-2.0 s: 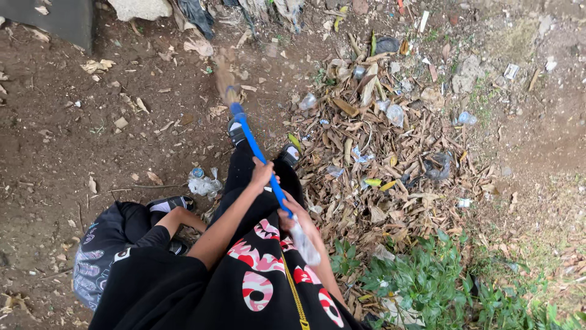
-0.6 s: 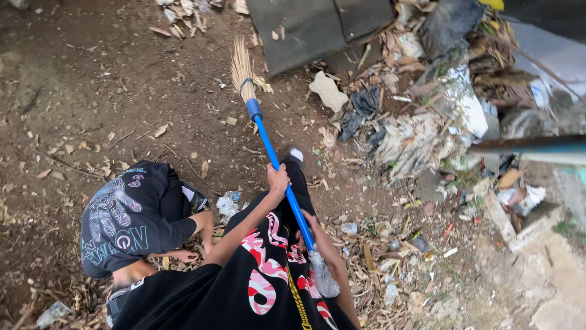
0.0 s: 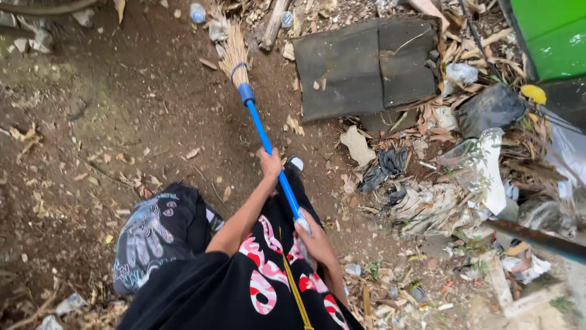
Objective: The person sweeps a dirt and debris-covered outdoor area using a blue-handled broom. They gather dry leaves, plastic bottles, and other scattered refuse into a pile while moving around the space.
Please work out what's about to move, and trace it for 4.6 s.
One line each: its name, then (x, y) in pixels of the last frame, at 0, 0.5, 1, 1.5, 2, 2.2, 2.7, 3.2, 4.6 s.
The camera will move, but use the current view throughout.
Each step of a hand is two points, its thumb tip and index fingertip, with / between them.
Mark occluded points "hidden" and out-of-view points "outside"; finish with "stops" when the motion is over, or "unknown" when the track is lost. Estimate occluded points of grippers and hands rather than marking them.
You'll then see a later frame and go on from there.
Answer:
blue-handled straw broom: (266, 142) (244, 118) (273, 153) (258, 122) (251, 131) (232, 110) (273, 161) (265, 137) (279, 160)
crumpled clear plastic cup: (217, 30) (217, 30) (217, 30) (217, 30) (262, 48) (256, 54) (305, 97) (353, 180) (353, 180)
left hand: (275, 145)/(270, 147) (259, 131)/(250, 125) (285, 189)/(269, 173) (271, 142)/(251, 129) (265, 162)/(252, 155) (247, 134)/(227, 122) (284, 188)/(277, 186) (273, 157)/(261, 149) (288, 184)/(279, 174)
right hand: (296, 224)/(300, 208) (261, 185)/(267, 172) (277, 243)/(285, 227) (263, 187)/(268, 175) (254, 218)/(263, 203) (241, 182)/(247, 170) (273, 244)/(281, 228) (260, 202)/(267, 191) (274, 239)/(282, 224)

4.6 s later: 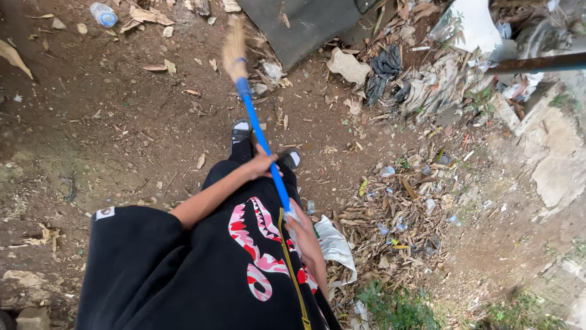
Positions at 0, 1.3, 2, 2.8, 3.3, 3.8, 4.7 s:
blue-handled straw broom: (260, 138) (271, 129) (291, 152) (305, 157) (292, 144) (291, 155) (289, 159)
left hand: (279, 153)/(267, 146) (281, 141)/(265, 137) (303, 173)/(292, 168) (317, 182)/(307, 177) (299, 157)/(281, 147) (301, 177)/(279, 167) (299, 184)/(288, 177)
right hand: (288, 216)/(289, 198) (302, 193)/(301, 178) (331, 228)/(330, 210) (339, 240)/(340, 220) (315, 211)/(315, 197) (323, 238)/(324, 218) (312, 244)/(316, 224)

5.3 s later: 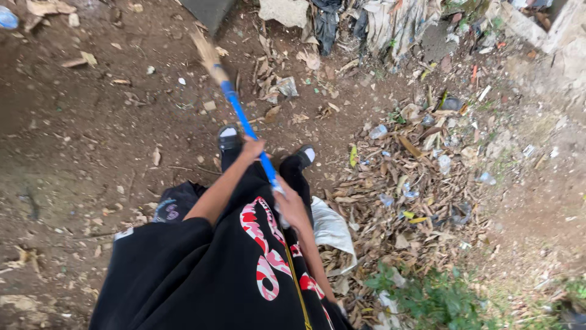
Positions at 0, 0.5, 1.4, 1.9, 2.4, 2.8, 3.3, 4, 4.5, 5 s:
blue-handled straw broom: (247, 128) (295, 141) (325, 160) (308, 138) (300, 142) (322, 154) (297, 134) (331, 160) (350, 189) (335, 180)
crumpled clear plastic cup: (287, 87) (287, 87) (287, 87) (287, 87) (287, 87) (287, 87) (287, 87) (352, 87) (413, 113) (409, 109)
left hand: (264, 138)/(252, 136) (315, 164)/(307, 162) (339, 174)/(335, 174) (314, 153)/(293, 141) (312, 161)/(289, 147) (324, 175)/(306, 157) (305, 156)/(286, 145) (335, 181)/(319, 168) (348, 211)/(335, 195) (341, 201)/(329, 191)
right hand: (278, 193)/(278, 177) (343, 225)/(342, 205) (369, 237)/(366, 215) (326, 214)/(328, 196) (332, 228)/(332, 209) (339, 233)/(340, 216) (330, 217)/(335, 193) (341, 222)/(337, 211) (358, 262)/(355, 246) (340, 238)/(338, 225)

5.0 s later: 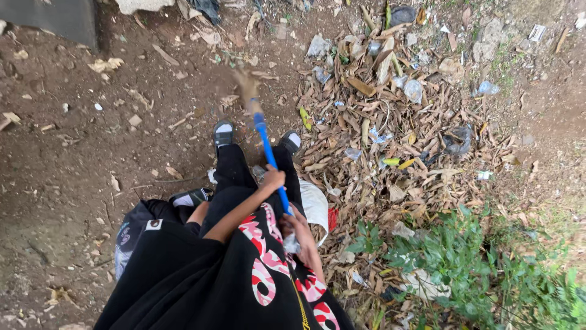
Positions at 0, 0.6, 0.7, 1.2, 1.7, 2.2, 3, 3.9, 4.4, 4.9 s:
blue-handled straw broom: (270, 158) (272, 127) (251, 116) (326, 154) (288, 115) (330, 128) (329, 140) (316, 140) (267, 114) (316, 137)
crumpled clear plastic cup: (319, 46) (319, 46) (319, 46) (319, 46) (319, 46) (345, 55) (346, 33) stops
left hand: (287, 177)/(276, 170) (286, 146)/(269, 136) (268, 137)/(250, 129) (329, 171)/(318, 158) (312, 128)/(310, 131) (354, 146)/(346, 149) (347, 163)/(345, 164) (330, 159)/(328, 162) (295, 133)/(290, 131) (332, 160)/(329, 163)
right hand: (284, 218)/(285, 203) (290, 197)/(291, 180) (277, 181)/(276, 165) (314, 210)/(319, 196) (313, 164)/(312, 165) (335, 173)/(335, 174) (336, 183)/(335, 185) (316, 178)/(315, 183) (300, 171)/(299, 168) (313, 185)/(312, 188)

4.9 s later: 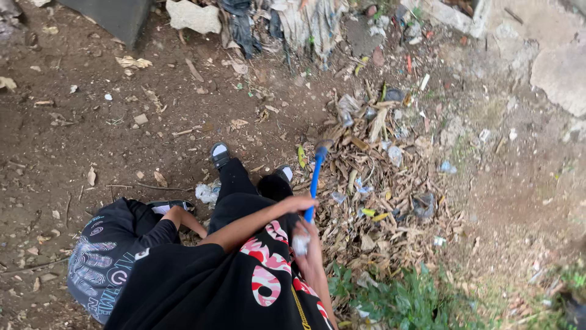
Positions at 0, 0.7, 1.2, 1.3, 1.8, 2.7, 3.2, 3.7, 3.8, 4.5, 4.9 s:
blue-handled straw broom: (315, 181) (182, 141) (71, 125) (52, 122) outside outside outside outside outside (12, 87) (83, 110)
left hand: (323, 205)/(319, 207) (197, 125)/(197, 128) (114, 123)/(108, 123) (97, 121)/(91, 120) outside (3, 97)/(5, 91) (50, 113)/(54, 114) (43, 82)/(54, 86) (43, 75)/(50, 77) (49, 84)/(54, 86) (112, 101)/(123, 107)
right hand: (305, 222)/(303, 224) (231, 214)/(231, 193) (155, 193)/(149, 163) (152, 197)/(149, 167) (52, 148)/(57, 129) outside (22, 186)/(38, 166) (56, 153)/(63, 133) (66, 142)/(72, 125) (81, 137)/(82, 123) (116, 158)/(122, 146)

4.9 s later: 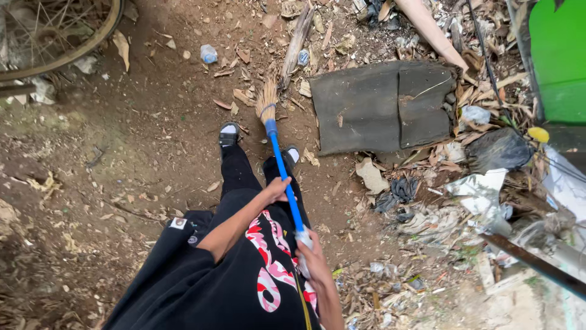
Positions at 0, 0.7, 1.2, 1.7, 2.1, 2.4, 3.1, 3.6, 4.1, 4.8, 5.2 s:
blue-handled straw broom: (282, 170) (283, 161) (297, 138) (283, 124) (278, 165) (282, 117) (300, 133) (293, 88) (297, 164) (281, 153) (289, 116)
left hand: (294, 172)/(292, 176) (294, 160)/(292, 165) (322, 165)/(313, 153) (309, 143)/(305, 152) (317, 192)/(313, 201) (317, 151)/(313, 155) (336, 166)/(318, 150) (312, 125)/(309, 131) (332, 204)/(327, 208) (310, 179)/(309, 187) (318, 162)/(315, 170)
right hand: (298, 240)/(300, 229) (296, 225)/(297, 216) (316, 222)/(322, 205) (306, 187)/(309, 168) (313, 239)/(319, 218) (305, 198)/(312, 177) (330, 213)/(342, 194) (301, 170)/(304, 155) (330, 250)/(338, 235) (301, 224)/(305, 206) (307, 210)/(317, 194)

